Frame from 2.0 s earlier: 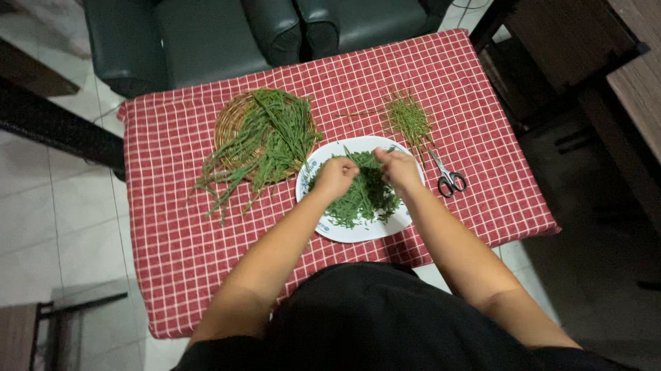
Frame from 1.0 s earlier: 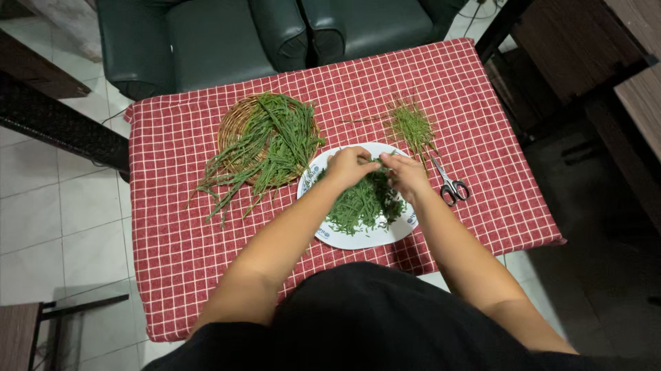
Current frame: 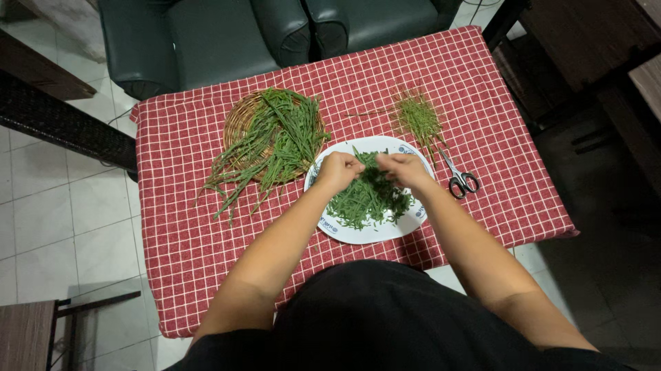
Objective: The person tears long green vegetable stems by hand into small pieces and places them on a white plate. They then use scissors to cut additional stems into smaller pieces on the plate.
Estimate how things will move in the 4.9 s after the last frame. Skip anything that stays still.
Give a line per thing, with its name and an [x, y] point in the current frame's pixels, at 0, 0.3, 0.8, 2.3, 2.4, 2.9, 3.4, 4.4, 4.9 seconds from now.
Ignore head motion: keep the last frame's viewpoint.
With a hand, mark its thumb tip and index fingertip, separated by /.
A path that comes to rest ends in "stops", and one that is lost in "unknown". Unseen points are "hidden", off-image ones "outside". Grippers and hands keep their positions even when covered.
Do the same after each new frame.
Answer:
thin leafy green sprig: [378, 158] [378, 158] [362, 159] [382, 159] [374, 153] [376, 155] [369, 156] [360, 171] [376, 167]
left hand: [363, 168]/[360, 169] [359, 170]/[356, 170] [362, 167]/[358, 170] [353, 160]/[353, 159] [357, 161]/[357, 158] [360, 174]/[353, 164] [367, 168]/[362, 163] [354, 176]/[352, 178] [346, 178]/[344, 177]
right hand: [381, 158]/[381, 165] [382, 152]/[383, 156] [368, 157]/[367, 158] [385, 164]/[386, 162] [380, 159]/[379, 157] [376, 154]/[376, 161] [372, 155]/[373, 163] [362, 165]/[367, 173] [378, 163]/[377, 168]

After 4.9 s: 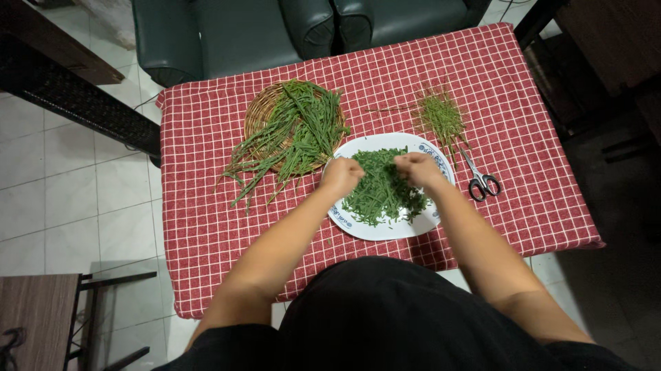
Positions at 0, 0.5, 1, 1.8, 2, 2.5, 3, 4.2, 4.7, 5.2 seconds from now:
thin leafy green sprig: [395, 164] [378, 174] [371, 165] hidden hidden hidden hidden hidden hidden hidden
left hand: [363, 173]/[361, 172] [374, 174]/[372, 171] [367, 169]/[364, 166] [373, 183]/[370, 181] [372, 181]/[372, 177] [375, 173]/[376, 173] [375, 167]/[373, 166] [371, 179]/[368, 171] [367, 175]/[366, 174] [368, 174]/[366, 172]
right hand: [397, 160]/[395, 165] [385, 174]/[384, 175] [377, 167]/[376, 160] [390, 169]/[398, 166] [384, 192]/[390, 186] [385, 182]/[387, 179] [381, 176]/[383, 174] [394, 177]/[396, 174] [386, 175]/[386, 173] [377, 172]/[378, 168]

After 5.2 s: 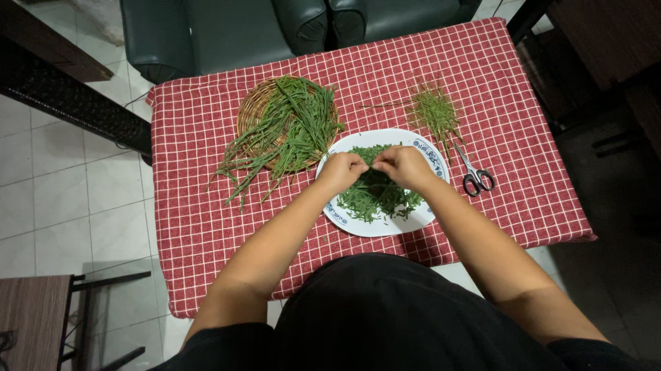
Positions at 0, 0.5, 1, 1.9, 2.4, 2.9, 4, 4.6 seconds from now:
thin leafy green sprig: [370, 167] [439, 101] hidden hidden hidden hidden hidden hidden
thin leafy green sprig: hidden hidden hidden [387, 141] [392, 136] [398, 138] [372, 157] [376, 160]
left hand: [365, 169]/[363, 167] [358, 183]/[354, 182] [362, 184]/[361, 181] [380, 157]/[376, 155] [382, 162]/[372, 156] [352, 160]/[353, 160] [364, 162]/[361, 161] [356, 164]/[361, 164]
right hand: [375, 167]/[375, 163] [439, 101]/[443, 104] [388, 166]/[388, 157] [385, 147]/[384, 149] [392, 139]/[390, 140] [398, 134]/[394, 137] [378, 161]/[379, 155] [383, 162]/[381, 161]

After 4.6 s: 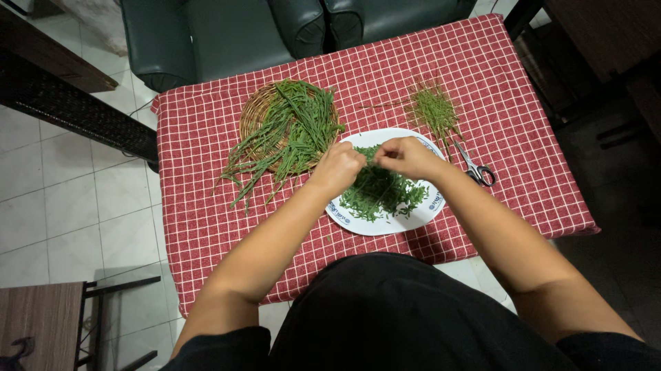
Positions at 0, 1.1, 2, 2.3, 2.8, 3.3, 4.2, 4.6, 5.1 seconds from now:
thin leafy green sprig: [372, 161] [428, 93] hidden hidden hidden hidden hidden hidden hidden
thin leafy green sprig: hidden hidden [363, 154] [364, 150] [364, 148] [372, 149] [386, 150] [370, 158] [430, 111]
left hand: [352, 165]/[357, 165] [342, 171]/[338, 172] [355, 166]/[356, 159] [355, 162]/[353, 160] [365, 157]/[361, 155] [368, 160]/[363, 156] [349, 160]/[348, 162] [361, 160]/[359, 161] [346, 179]/[345, 177]
right hand: [379, 162]/[378, 161] [430, 99]/[426, 86] [370, 160]/[370, 155] [373, 148]/[374, 149] [370, 145]/[372, 145] [379, 143]/[379, 147] [388, 152]/[386, 149] [377, 162]/[375, 145] [425, 113]/[428, 111]

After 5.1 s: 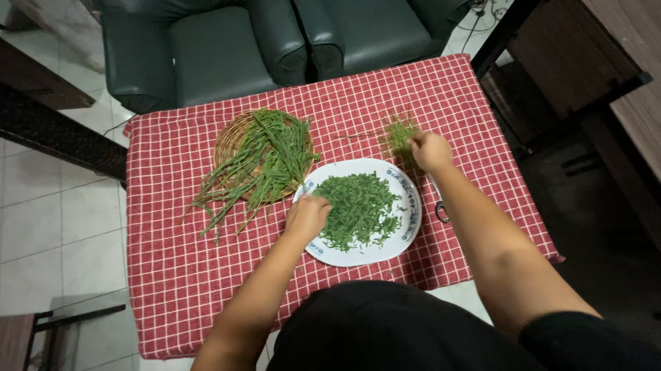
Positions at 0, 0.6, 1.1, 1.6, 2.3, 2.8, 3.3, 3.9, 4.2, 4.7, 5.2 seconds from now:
thin leafy green sprig: hidden hidden [364, 174] [363, 181] [352, 188] [358, 177] [360, 180] hidden hidden hidden hidden
thin leafy green sprig: hidden hidden hidden hidden hidden hidden hidden hidden [351, 190] [370, 175] [352, 186]
left hand: [329, 206]/[328, 204] [337, 210]/[339, 208] [344, 187]/[342, 186] [355, 191]/[354, 191] [340, 191]/[339, 192] [330, 195]/[330, 194] [349, 188]/[349, 186] [342, 216]/[343, 216] [349, 197]/[347, 192] [341, 192]/[339, 189] [337, 194]/[335, 194]
right hand: [407, 144]/[409, 141] [359, 207]/[357, 194] [372, 171]/[373, 172] [369, 179]/[372, 179] [363, 190]/[362, 181] [369, 195]/[361, 183] [368, 178]/[369, 176] [379, 169]/[374, 158] [358, 191]/[356, 184] [371, 168]/[371, 173] [357, 186]/[360, 188]

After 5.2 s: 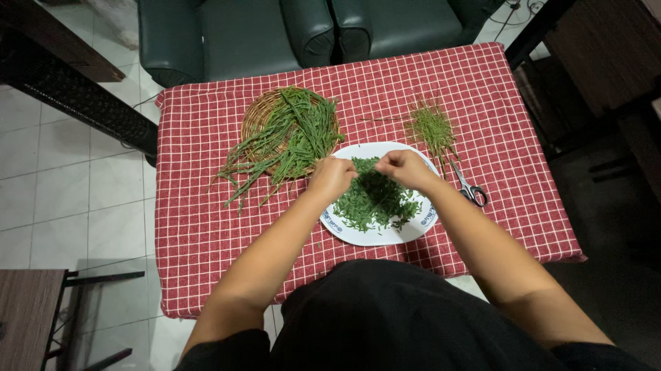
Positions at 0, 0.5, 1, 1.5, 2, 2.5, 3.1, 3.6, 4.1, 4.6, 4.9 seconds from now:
thin leafy green sprig: [372, 168] [377, 159] [377, 169] [380, 160] [384, 162] [420, 148] [437, 110] hidden hidden hidden hidden
thin leafy green sprig: hidden hidden hidden hidden hidden hidden hidden [377, 185] [381, 172] [366, 167] [366, 168]
left hand: [357, 174]/[355, 173] [369, 169]/[366, 168] [361, 172]/[359, 173] [377, 168]/[375, 162] [379, 167]/[376, 166] [361, 180]/[354, 180] [372, 206]/[366, 205] [371, 192]/[370, 189] [348, 177]/[348, 174] [360, 173]/[358, 171] [360, 175]/[359, 173]
right hand: [377, 168]/[380, 171] [382, 151]/[381, 154] [382, 170]/[384, 172] [384, 156]/[382, 157] [389, 165]/[393, 164] [424, 147]/[422, 154] [436, 111]/[439, 110] [386, 183]/[384, 170] [385, 175]/[384, 172] [370, 166]/[371, 167] [374, 168]/[373, 158]

